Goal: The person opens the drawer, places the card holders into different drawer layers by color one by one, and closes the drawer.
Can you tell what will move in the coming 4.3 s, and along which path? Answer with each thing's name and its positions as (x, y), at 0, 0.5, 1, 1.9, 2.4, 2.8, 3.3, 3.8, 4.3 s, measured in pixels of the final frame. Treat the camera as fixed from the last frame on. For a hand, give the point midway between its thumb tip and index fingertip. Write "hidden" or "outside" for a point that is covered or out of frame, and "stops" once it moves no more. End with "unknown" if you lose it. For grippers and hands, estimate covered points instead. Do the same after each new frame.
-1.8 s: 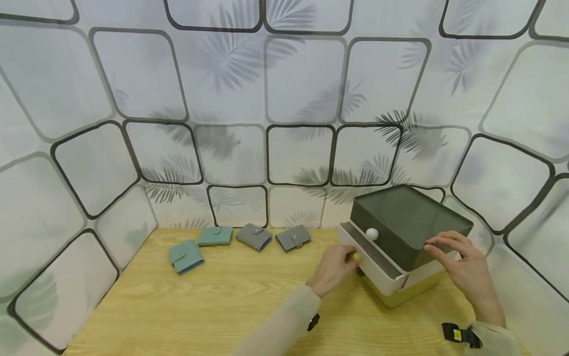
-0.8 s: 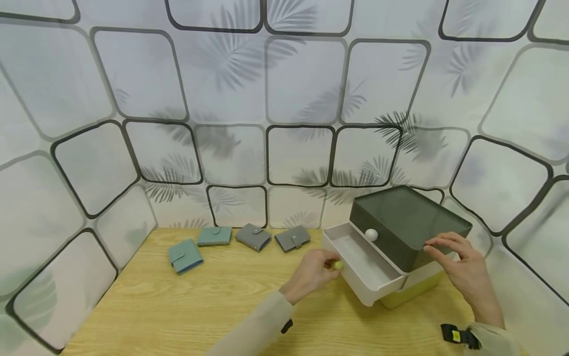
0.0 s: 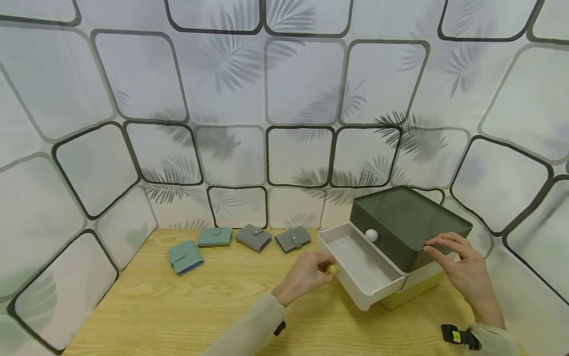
left hand: (336, 271) (336, 271) (333, 269) (300, 250) (295, 245) (290, 247) (288, 249) stops

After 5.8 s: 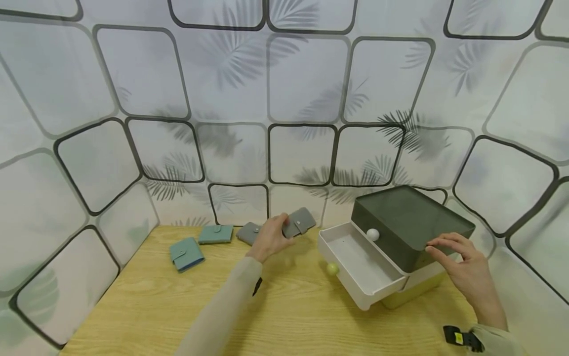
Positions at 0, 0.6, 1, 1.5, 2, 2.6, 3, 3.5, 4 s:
gray card holder: (299, 222) (311, 216) (323, 220) (333, 231) (341, 243) (347, 241) (347, 246) stops
left hand: (291, 233) (302, 225) (313, 229) (324, 236) (340, 241) (344, 240) (338, 237) (320, 231) (293, 236)

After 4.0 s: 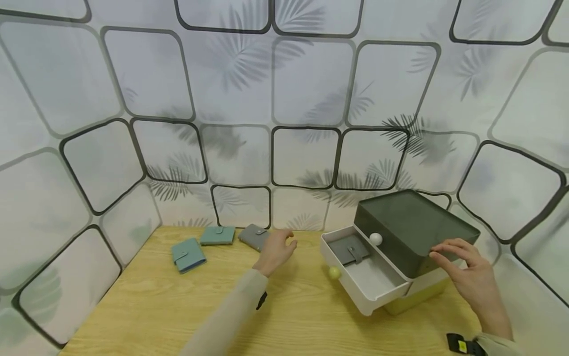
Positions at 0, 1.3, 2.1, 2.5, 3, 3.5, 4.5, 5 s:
gray card holder: (254, 237) (258, 238) (269, 243) (272, 245) (275, 245) (277, 241) (299, 224) (312, 223)
left hand: (296, 238) (253, 239) (264, 251) (268, 252) (270, 251) (273, 241) (294, 226) (305, 225)

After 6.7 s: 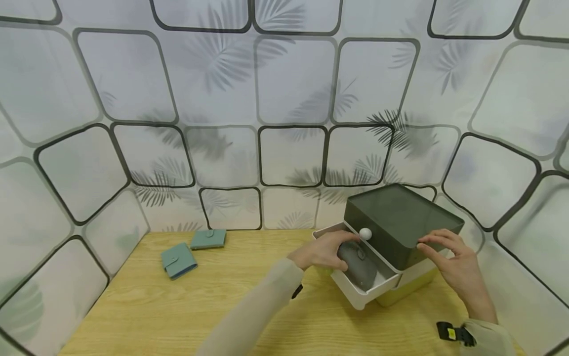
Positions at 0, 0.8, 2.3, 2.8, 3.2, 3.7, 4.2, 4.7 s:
white drawer with yellow knob: (354, 265) (354, 265) (354, 264) (358, 261) (360, 261) (363, 259) (366, 258) (368, 258)
left hand: (352, 251) (335, 242) (329, 270) (336, 266) (342, 263) (351, 260) (357, 258) (361, 256)

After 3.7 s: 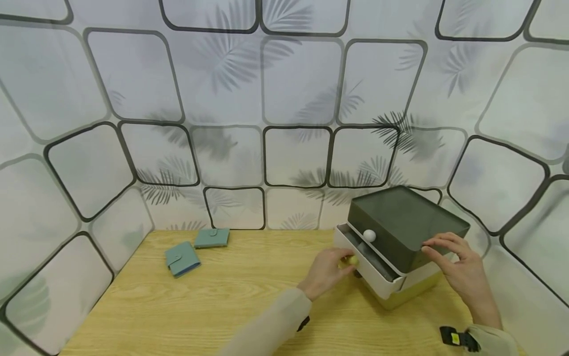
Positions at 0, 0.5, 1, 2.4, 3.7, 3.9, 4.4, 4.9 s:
yellow-green drawer with dark knob: (381, 300) (381, 300) (381, 300) (366, 275) (364, 279) (362, 280) (357, 281) (353, 282)
left hand: (355, 261) (361, 259) (365, 258) (358, 275) (351, 281) (348, 282) (335, 287) (330, 292)

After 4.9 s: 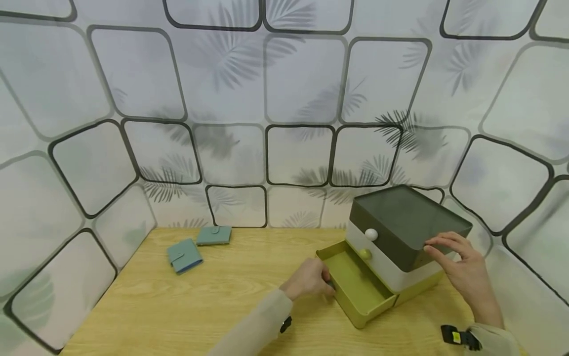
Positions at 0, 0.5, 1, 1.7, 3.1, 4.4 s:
teal card holder: (184, 256) (184, 256) (184, 256) (184, 256) (188, 251) (189, 240)
left hand: (331, 291) (325, 287) (304, 273) (254, 259) (192, 255) (185, 243)

